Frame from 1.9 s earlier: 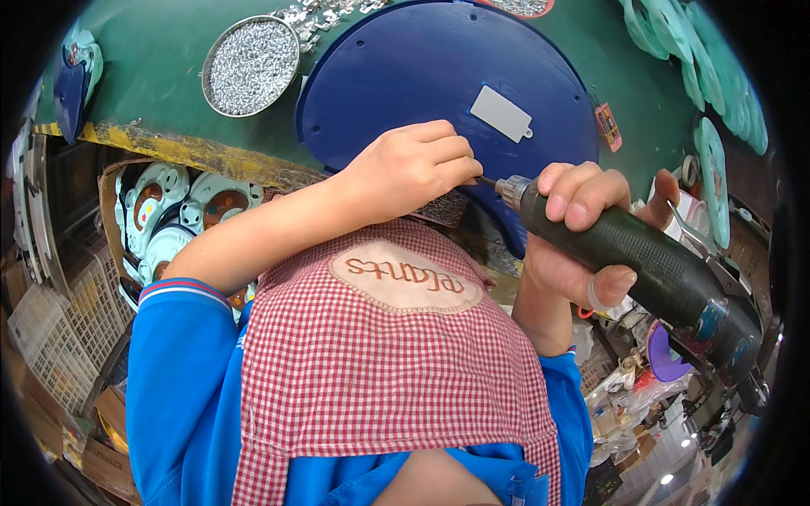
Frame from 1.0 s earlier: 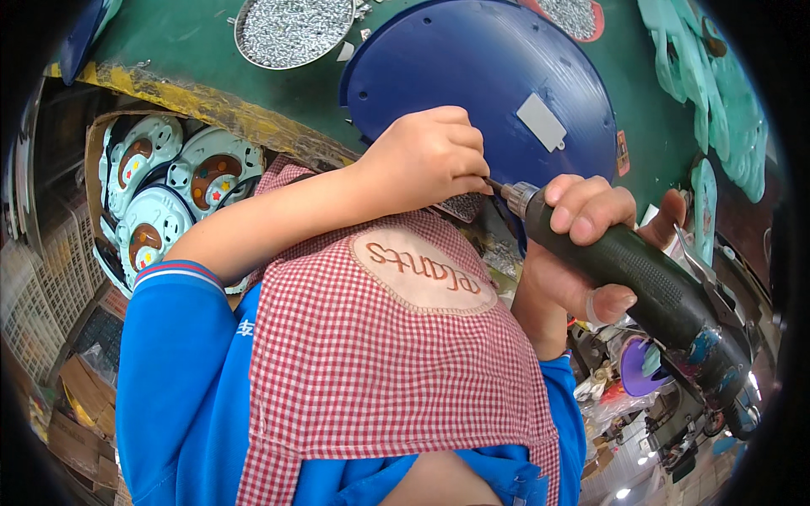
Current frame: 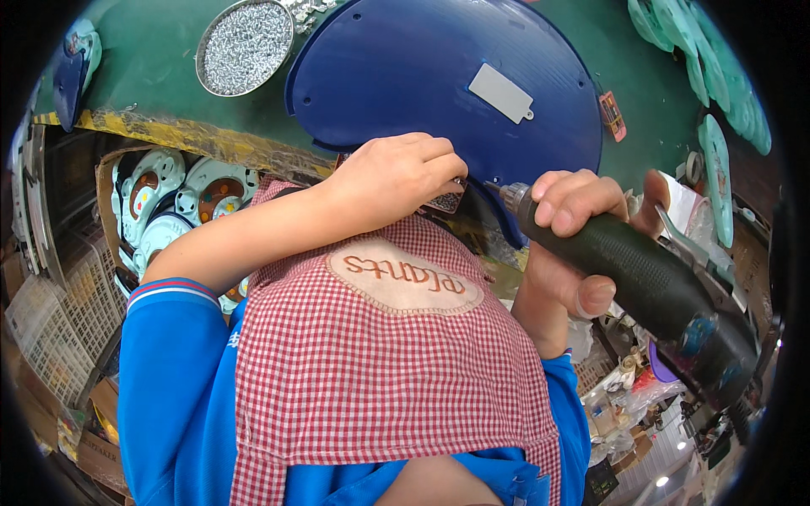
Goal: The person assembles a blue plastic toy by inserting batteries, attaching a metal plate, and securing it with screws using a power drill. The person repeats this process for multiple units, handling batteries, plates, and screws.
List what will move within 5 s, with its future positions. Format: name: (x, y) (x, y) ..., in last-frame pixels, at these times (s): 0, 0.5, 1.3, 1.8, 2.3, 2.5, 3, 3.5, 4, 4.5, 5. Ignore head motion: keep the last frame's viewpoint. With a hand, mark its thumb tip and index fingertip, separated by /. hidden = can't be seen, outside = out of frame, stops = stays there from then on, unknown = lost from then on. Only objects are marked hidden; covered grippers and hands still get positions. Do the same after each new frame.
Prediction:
dark green electric screwdriver: (633, 268) (652, 261) (668, 223) (675, 222) (675, 176) (682, 216) (666, 278) (637, 330) (660, 303) (667, 302) (639, 341)
left hand: (454, 191)/(453, 175) (461, 146)/(469, 132) (475, 166)/(488, 141) (489, 145)/(497, 133) (504, 125)/(525, 106) (508, 137)/(532, 119) (466, 126)/(470, 117) (532, 210)/(564, 210) (541, 202)/(570, 197) (547, 216)/(597, 204) (541, 191)/(552, 185)
right hand: (609, 340)/(665, 157) (633, 319)/(684, 159) (664, 304)/(697, 135) (660, 252)/(699, 134) (648, 169)/(674, 84) (680, 269)/(715, 133) (654, 335)/(705, 227) (612, 334)/(660, 264) (650, 361)/(704, 259) (652, 362)/(704, 255) (621, 370)/(676, 291)

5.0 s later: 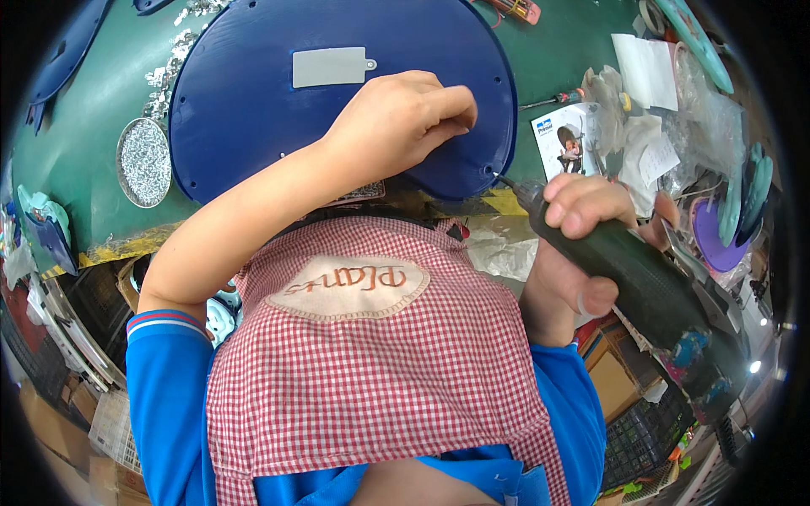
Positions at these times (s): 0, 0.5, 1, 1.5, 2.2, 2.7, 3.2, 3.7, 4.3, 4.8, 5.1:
dark green electric screwdriver: (633, 278) (660, 212) (659, 117) outside outside outside outside outside outside outside hidden
left hand: (454, 129)/(459, 116) (482, 142)/(528, 121) outside outside (368, 47)/outside outside outside (391, 29)/(402, 8) (391, 42)/outside (396, 24)/(396, 8) (396, 17)/outside
right hand: (610, 330)/(672, 180) (663, 298)/(704, 122) (621, 129)/(646, 27) unknown

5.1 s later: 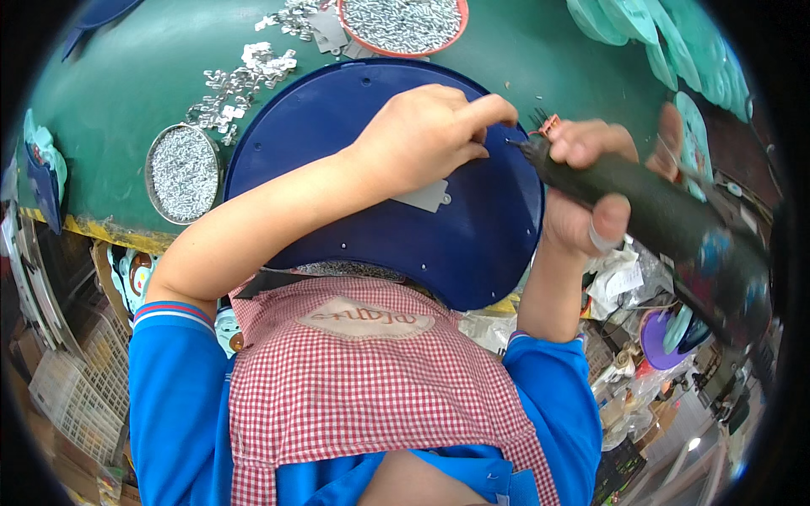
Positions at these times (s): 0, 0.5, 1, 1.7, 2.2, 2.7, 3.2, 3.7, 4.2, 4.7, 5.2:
dark green electric screwdriver: (664, 221) (650, 222) (484, 75) (271, 167) (131, 266) (124, 223) (168, 375) (199, 399) (202, 417) (424, 435) (640, 251)
navy and mint toy tray assembly: (392, 175) (392, 175) (392, 175) (392, 175) (392, 175) (392, 175) (392, 175) (392, 175) (377, 143) (418, 162) (154, 303)
left hand: (479, 146)/(510, 123) (470, 135)/(516, 107) (404, 9)/(405, 3) (314, 139)/(296, 100) (215, 155)/(201, 152) (223, 164)/(213, 160) (262, 240)/(249, 229) (282, 268)/(270, 255) (297, 252)/(262, 199) (282, 263)/(246, 187) (204, 295)/(187, 278)
right hand: (616, 228)/(661, 107) (656, 301)/(696, 117) (430, 98)/outside (362, 332)/outside (182, 354)/(177, 12) (164, 231)/(184, 22) (232, 438)/(77, 243) (274, 456)/(121, 300) (251, 435)/(163, 287) outside/(518, 466) (654, 235)/(664, 205)

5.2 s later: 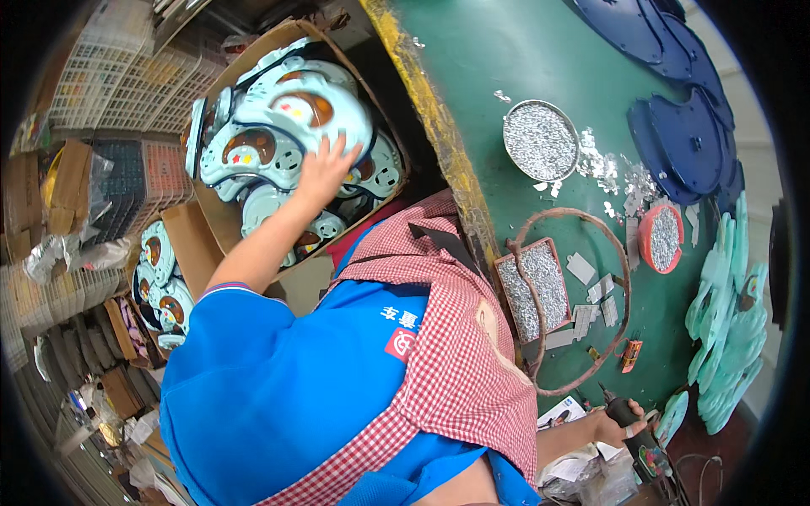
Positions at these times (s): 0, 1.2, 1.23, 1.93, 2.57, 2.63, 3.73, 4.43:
dark green electric screwdriver: (633, 433) (654, 432) stops
mint toy shell with wiring: hidden (616, 278) (600, 280) (594, 334) stops
navy plastic back panel: hidden (661, 54) (661, 54) (612, 258) (588, 265) (585, 263) (576, 268) (598, 223)
right hand: (644, 429)/(654, 421) (571, 381)/(577, 371) (540, 385)/(545, 375) (626, 320)/(635, 313) (618, 321)/(619, 310) (616, 320)/(616, 309) (597, 320)/(606, 321) (610, 269)/(610, 263)

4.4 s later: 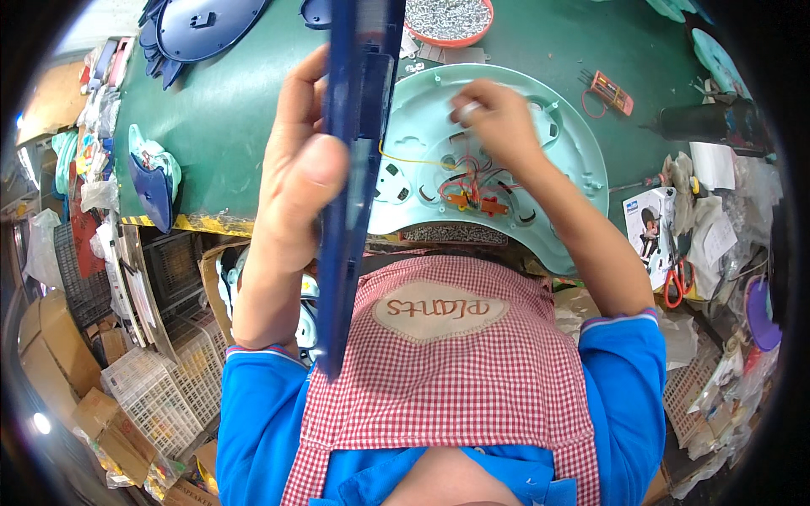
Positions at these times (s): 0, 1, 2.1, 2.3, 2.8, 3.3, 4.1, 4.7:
navy plastic back panel: (361, 139) (431, 159) (550, 132) (543, 128) (520, 133) (526, 135) (510, 98) (454, 98)
pink battery holder: (611, 92) (611, 92) hidden hidden hidden hidden hidden (493, 64)
small metal battery contact: hidden hidden hidden (390, 31) (461, 79) hidden hidden hidden
left hand: (320, 122)/(343, 50) (343, 98)/(455, 104) (372, 60)/(366, 57) (391, 41)/(390, 36) (460, 87)/(466, 78) (485, 98)/(493, 84) (432, 10)/(430, 24) (465, 185)/(474, 148)
right hand: (455, 108)/(451, 104) (514, 158)/(504, 142) (617, 123)/(581, 106) (606, 117)/(564, 98) (574, 118)/(522, 100) (574, 123)/(522, 101) (595, 118)/(599, 84) (492, 66)/(491, 54)

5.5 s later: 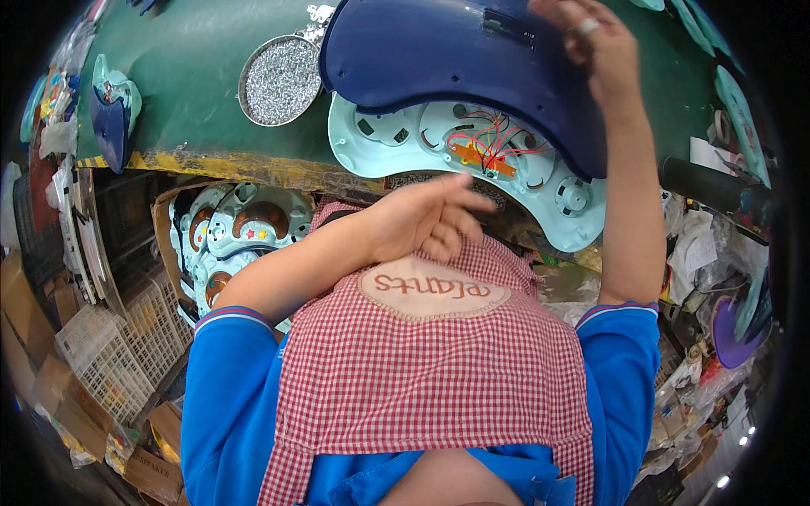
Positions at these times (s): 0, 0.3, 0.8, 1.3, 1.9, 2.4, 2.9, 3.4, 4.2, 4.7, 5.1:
dark green electric screwdriver: (711, 190) (711, 190) (711, 190) (711, 190) (711, 190) (711, 190) (711, 190) (711, 190) (711, 190) (737, 215) (454, 28)
navy plastic back panel: (475, 51) (497, 52) (491, 114) (493, 107) (482, 86) stops
pink battery holder: (557, 13) (630, 74) stops
grey battery cover plate: hidden hidden hidden hidden hidden hidden (601, 20) (520, 101) (516, 84) stops
left hand: (463, 173)/(485, 200) (396, 24)/outside (404, 65)/(371, 40) (504, 35)/(448, 13) (472, 3)/outside outside outside (477, 133)/(474, 123) (486, 121)/(483, 110) (477, 128)/(475, 112) (478, 150)/(478, 135)
right hand: (584, 16)/(580, 10) (635, 60)/(634, 62) (622, 124)/(626, 123) (560, 25)/(571, 49) outside (565, 9)/outside (591, 36)/(585, 20) (535, 94)/(533, 91) (567, 110)/(618, 63) (729, 252)/(746, 188) (655, 230)/(643, 40)

